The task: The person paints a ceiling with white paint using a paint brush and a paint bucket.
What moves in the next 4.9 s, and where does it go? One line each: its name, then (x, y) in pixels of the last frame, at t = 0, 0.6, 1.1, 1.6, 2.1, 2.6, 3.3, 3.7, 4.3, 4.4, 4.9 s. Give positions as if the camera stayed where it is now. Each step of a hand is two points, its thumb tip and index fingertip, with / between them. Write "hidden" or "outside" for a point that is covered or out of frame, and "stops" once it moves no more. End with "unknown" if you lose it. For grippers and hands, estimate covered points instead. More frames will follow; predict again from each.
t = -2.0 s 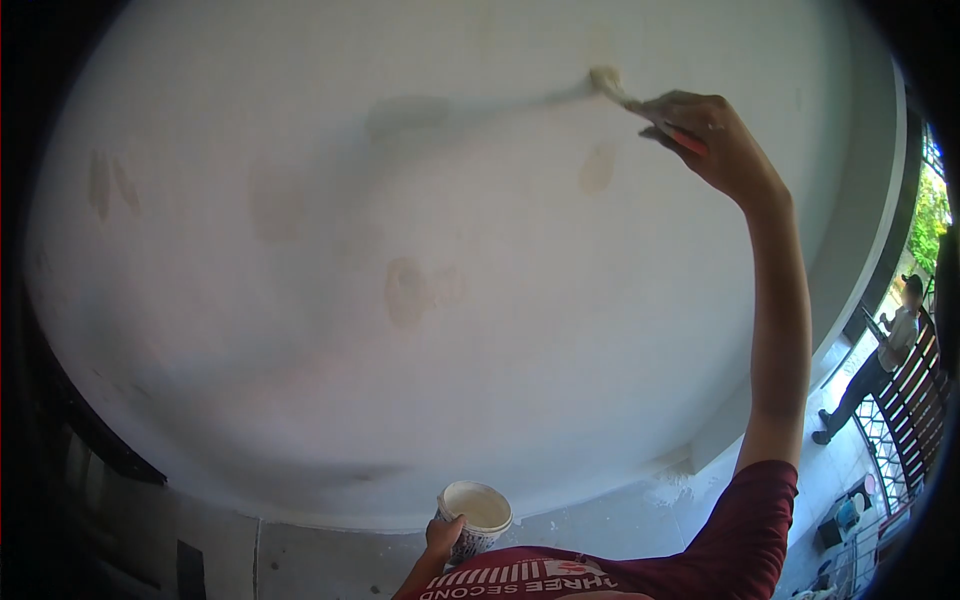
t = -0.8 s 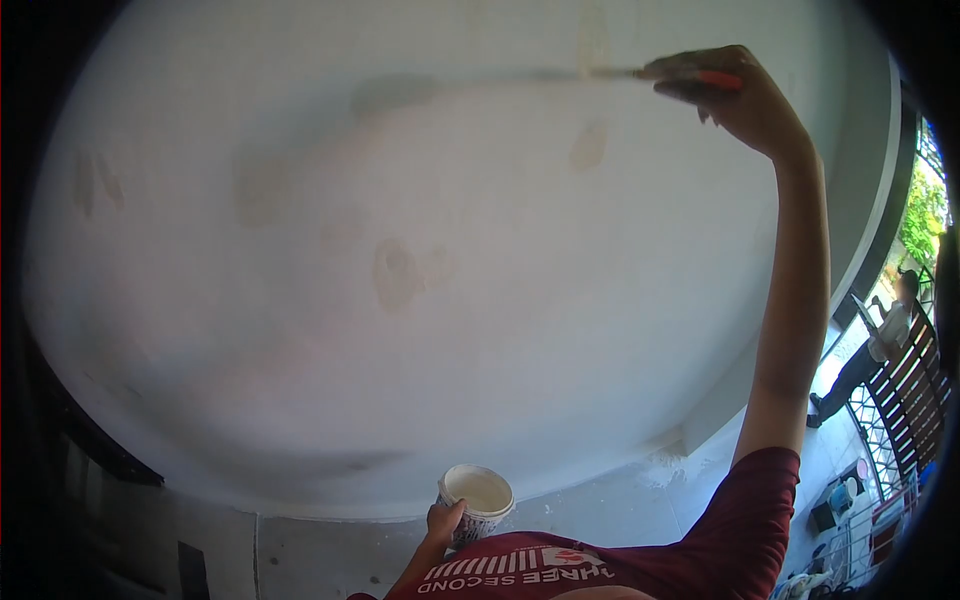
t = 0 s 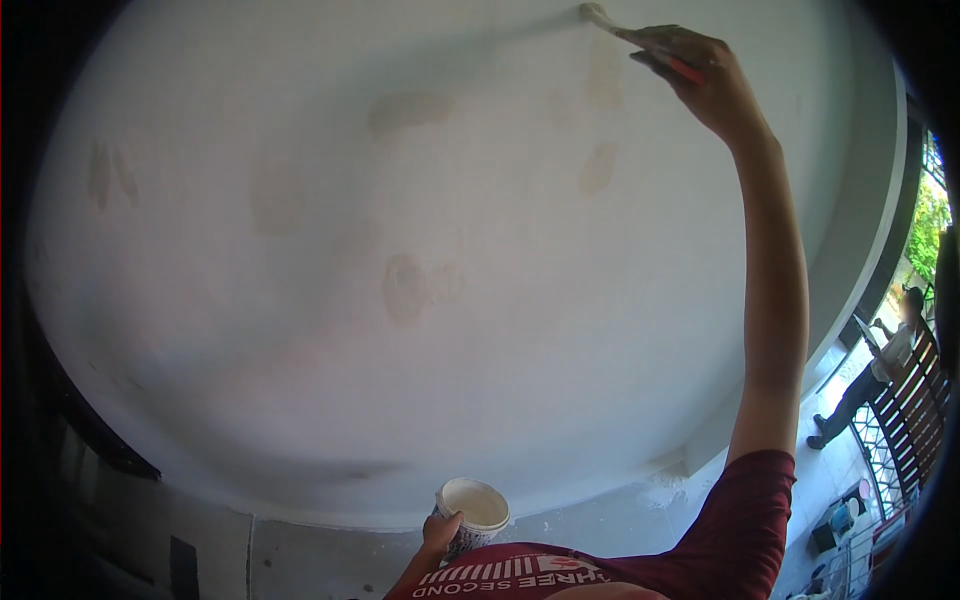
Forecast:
red-handled paint brush: (642, 42) (645, 45) (697, 48) (674, 101) (662, 85) (687, 83) (652, 79) (655, 71) (620, 69) (625, 104) (589, 75)
right hand: (646, 53)/(640, 32) (660, 60)/(647, 38) (711, 57)/(704, 43) (685, 99)/(679, 105) (682, 74)/(676, 84) (698, 72)/(697, 89) (667, 73)/(661, 85) (660, 66)/(657, 81) (625, 63)/(629, 76) (626, 97)/(632, 109) (587, 71)/(594, 81)

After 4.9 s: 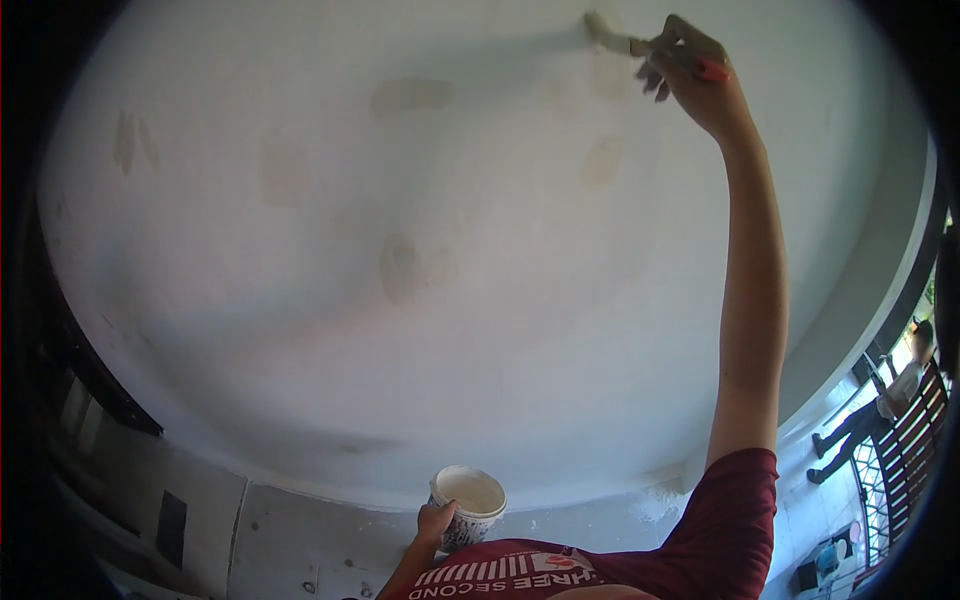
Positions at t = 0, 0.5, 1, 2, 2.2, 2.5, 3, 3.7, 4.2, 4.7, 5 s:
red-handled paint brush: (653, 49) (640, 41) (697, 46) (702, 82) (715, 52) (685, 131) (735, 69) (672, 297) (544, 519) (576, 527) (525, 578)
small white paint bucket: (466, 502) (466, 505) (465, 506) (465, 507) (466, 507) (466, 511) (464, 511) (466, 508) (467, 508) (514, 514) (488, 550)
left hand: (456, 504)/(449, 511) (454, 506)/(450, 513) (455, 507)/(448, 515) (451, 506)/(443, 511) (454, 505)/(446, 510) (456, 509)/(447, 517) (452, 509)/(442, 516) (454, 509)/(448, 516) (457, 507)/(451, 512) (495, 513)/(482, 517) (474, 548)/(456, 544)
right hand: (651, 45)/(658, 57) (642, 33)/(642, 47) (705, 41)/(701, 50) (706, 55)/(704, 64) (716, 30)/(712, 37) (697, 116)/(695, 129) (702, 29)/(694, 39) (691, 294)/(688, 306) (569, 510)/(552, 514) (588, 531)/(577, 523) (529, 576)/(518, 573)

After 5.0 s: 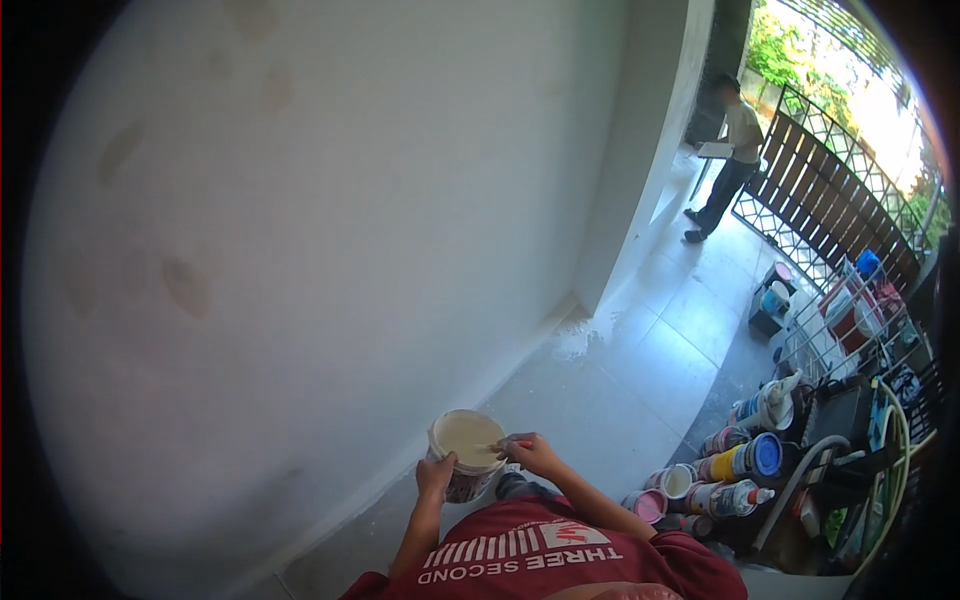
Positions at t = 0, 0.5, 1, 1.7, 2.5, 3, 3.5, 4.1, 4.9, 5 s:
red-handled paint brush: (507, 447) (458, 507) (396, 551) (393, 538) (409, 525) (421, 511) (426, 513) (448, 515) (506, 512) (507, 502)
small white paint bucket: (466, 450) (435, 525) (369, 571) (381, 565) (400, 547) (399, 547) (403, 541) (418, 543) (464, 516) (466, 514)
left hand: (454, 455)/(442, 465) (423, 535)/(406, 545) (349, 579)/(337, 590) (362, 561)/(349, 577) (388, 546)/(384, 555) (390, 548)/(385, 559) (394, 546)/(389, 557) (409, 547)/(399, 562) (455, 519)/(439, 531) (455, 519)/(440, 530)
right hand: (507, 443)/(499, 449) (449, 509)/(456, 513) (390, 553)/(391, 550) (387, 540)/(400, 536) (402, 529)/(417, 525) (412, 509)/(422, 507) (424, 519)/(424, 514) (445, 509)/(444, 499) (506, 509)/(507, 508) (504, 503)/(509, 502)

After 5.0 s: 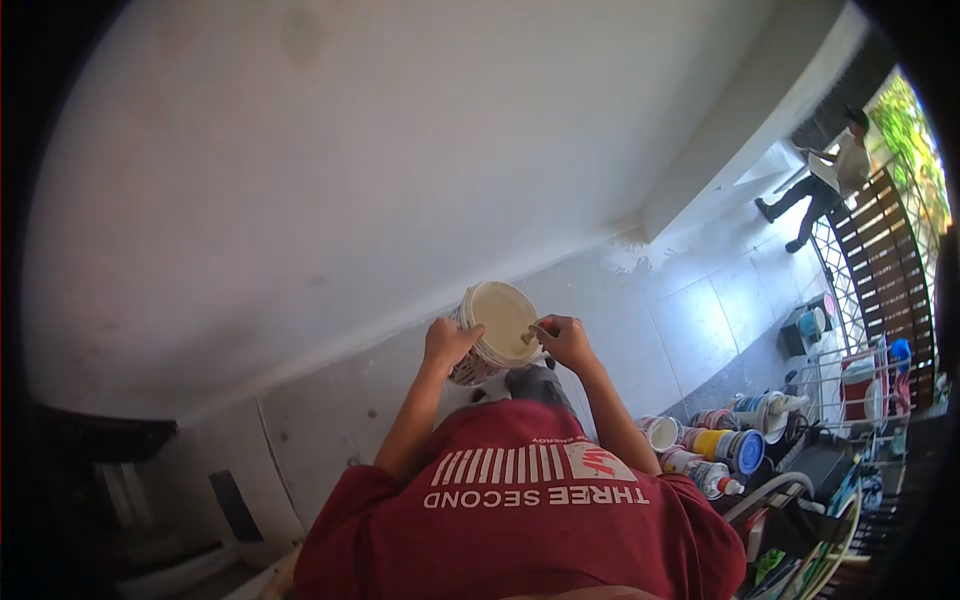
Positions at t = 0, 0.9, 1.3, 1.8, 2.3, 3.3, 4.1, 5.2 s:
red-handled paint brush: (537, 331) (573, 262) (602, 221) (618, 144) (619, 22) (635, 14) (647, 49) (677, 66)
small white paint bucket: (494, 330) (534, 300) (562, 246) (564, 241) (537, 258) (545, 247) (559, 233) (547, 244)
left hand: (481, 329)/(460, 341) (528, 295)/(503, 308) (549, 249)/(535, 264) (552, 242)/(546, 259) (527, 263)/(526, 278) (536, 249)/(531, 265) (543, 232)/(538, 252) (538, 240)/(524, 251)
right hand: (535, 330)/(538, 333) (587, 254)/(580, 262) (616, 215)/(610, 227) (640, 150)/(623, 148) (629, 38)/(623, 25) (649, 33)/(639, 19) (661, 65)/(651, 52) (690, 83)/(681, 69)

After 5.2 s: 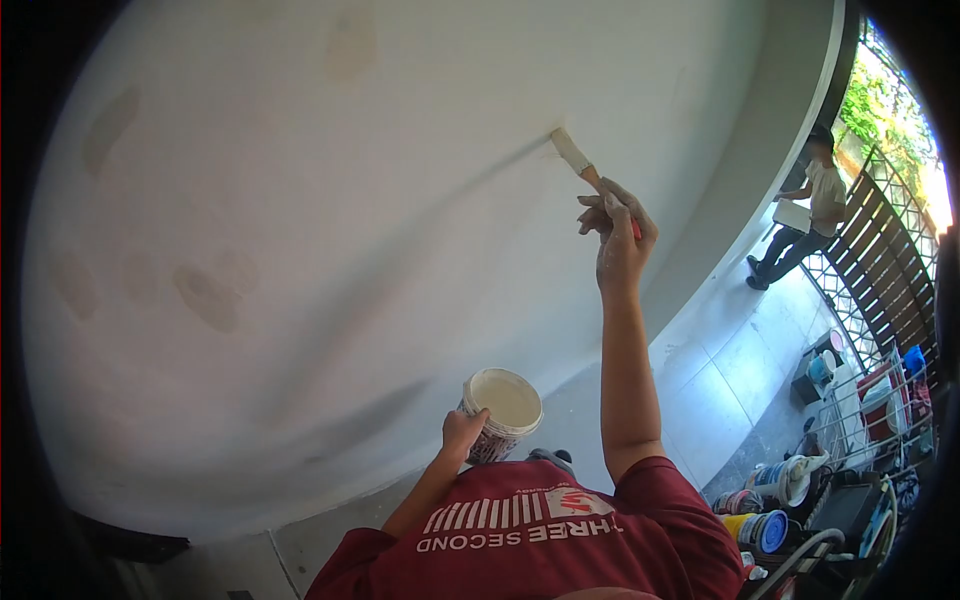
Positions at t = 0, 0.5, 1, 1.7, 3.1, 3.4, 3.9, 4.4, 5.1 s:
red-handled paint brush: (594, 178) (599, 189) (605, 190) (598, 200) (598, 222) (582, 212) (553, 245) (577, 217) (580, 213)
right hand: (615, 199)/(602, 181) (620, 207)/(609, 190) (623, 208)/(612, 193) (614, 217)/(605, 202) (615, 232)/(603, 219) (606, 230)/(592, 212) (581, 253)/(565, 240) (599, 239)/(589, 219) (589, 231)/(588, 211)

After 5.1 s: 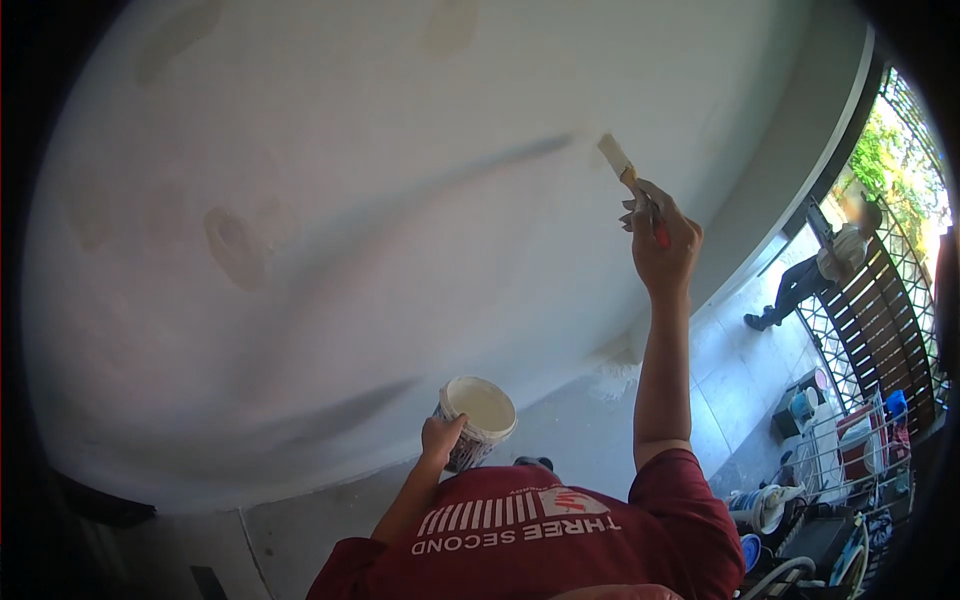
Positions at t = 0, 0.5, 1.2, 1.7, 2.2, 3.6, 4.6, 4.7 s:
red-handled paint brush: (633, 181) (622, 170) (629, 175) (610, 156) (624, 174) (638, 175) (582, 306) (549, 360)
right hand: (640, 204)/(643, 180) (630, 204)/(629, 177) (639, 199)/(635, 171) (628, 187)/(622, 162) (642, 199)/(638, 182) (651, 193)/(647, 179) (607, 310)/(594, 303) (570, 359)/(557, 358)

